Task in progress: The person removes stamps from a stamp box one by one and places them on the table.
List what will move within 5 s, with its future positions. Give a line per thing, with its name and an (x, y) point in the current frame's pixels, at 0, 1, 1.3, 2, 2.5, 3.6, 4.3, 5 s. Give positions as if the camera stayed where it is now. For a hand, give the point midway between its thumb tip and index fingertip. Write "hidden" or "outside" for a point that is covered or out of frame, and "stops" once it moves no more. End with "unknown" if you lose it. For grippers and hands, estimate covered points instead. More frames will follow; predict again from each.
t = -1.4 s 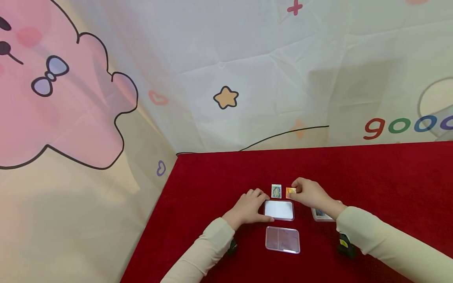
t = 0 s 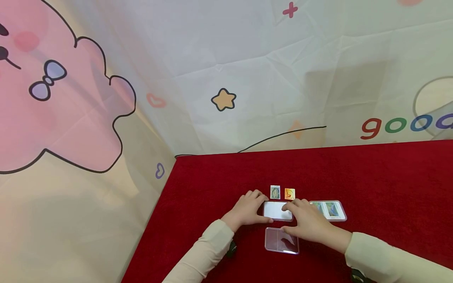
clear plastic lid: (282, 241) (281, 240) (282, 240) (282, 241) (283, 238) (282, 218) (281, 210) (278, 210)
right hand: (281, 216) (280, 235) (280, 236) (281, 236) (283, 234) (283, 214) (281, 207) (276, 206)

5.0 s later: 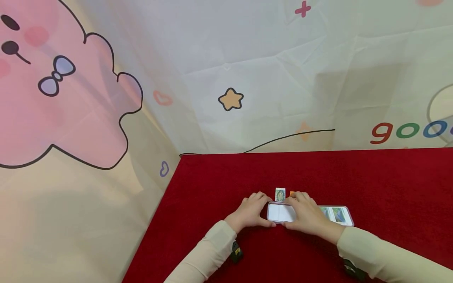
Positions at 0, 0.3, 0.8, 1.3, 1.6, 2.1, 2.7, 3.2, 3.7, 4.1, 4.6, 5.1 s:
clear plastic lid: (283, 213) (283, 213) (287, 213) (290, 213) (291, 214) (292, 216) (294, 220) (299, 226) (306, 224) stops
left hand: (273, 208) (273, 208) (273, 209) (274, 208) (274, 208) (275, 207) (274, 207) (276, 205) (279, 204) (289, 202) (307, 200) (319, 204)
right hand: (282, 209) (281, 209) (282, 209) (283, 209) (282, 209) (282, 210) (282, 209) (287, 206) (301, 203) (315, 203) (330, 206) (335, 206)

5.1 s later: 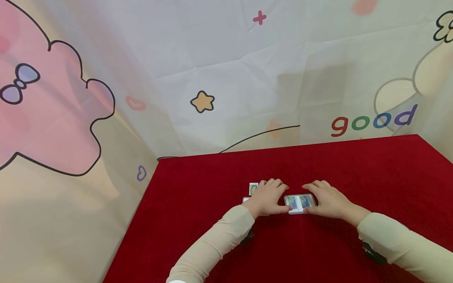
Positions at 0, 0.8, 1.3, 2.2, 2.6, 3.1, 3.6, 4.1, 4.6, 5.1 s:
left hand: (287, 194) (290, 202) stops

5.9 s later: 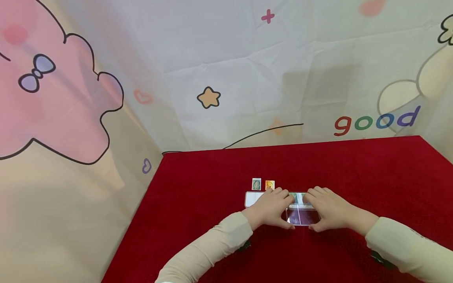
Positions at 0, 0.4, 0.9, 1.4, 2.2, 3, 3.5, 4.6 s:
clear plastic lid: (303, 215) (306, 225) (306, 233) stops
left hand: (290, 211) (291, 222) (293, 229) (293, 228) (295, 227) (290, 208) (289, 201) (288, 199)
right hand: (304, 211) (307, 222) (307, 230) (307, 229) (307, 229) (302, 209) (299, 195) (293, 196)

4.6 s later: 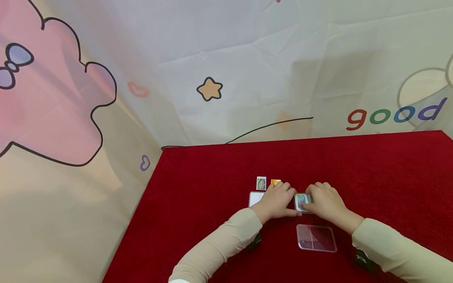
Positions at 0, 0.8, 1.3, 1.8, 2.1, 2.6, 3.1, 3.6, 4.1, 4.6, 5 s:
blue-green landscape stamp: (302, 201) (302, 201) (301, 202) (302, 202) (302, 202) (301, 201) (302, 201) (302, 200) (304, 196) (304, 184) (300, 181)
right hand: (301, 198) (301, 197) (299, 197) (298, 195) (298, 194) (300, 190) (301, 192) (301, 192) (303, 188) (302, 177) (300, 172)

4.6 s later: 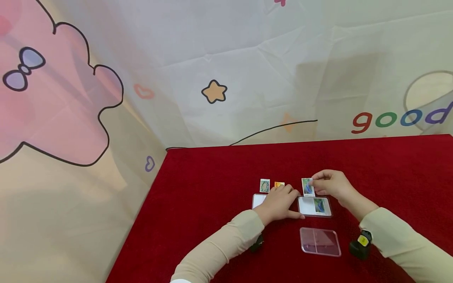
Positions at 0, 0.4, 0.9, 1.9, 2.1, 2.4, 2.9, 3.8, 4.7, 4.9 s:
right hand: (306, 179) (304, 175) (304, 178) (302, 180) (303, 180) (304, 181) (303, 178) (306, 177) (311, 190) (314, 193)

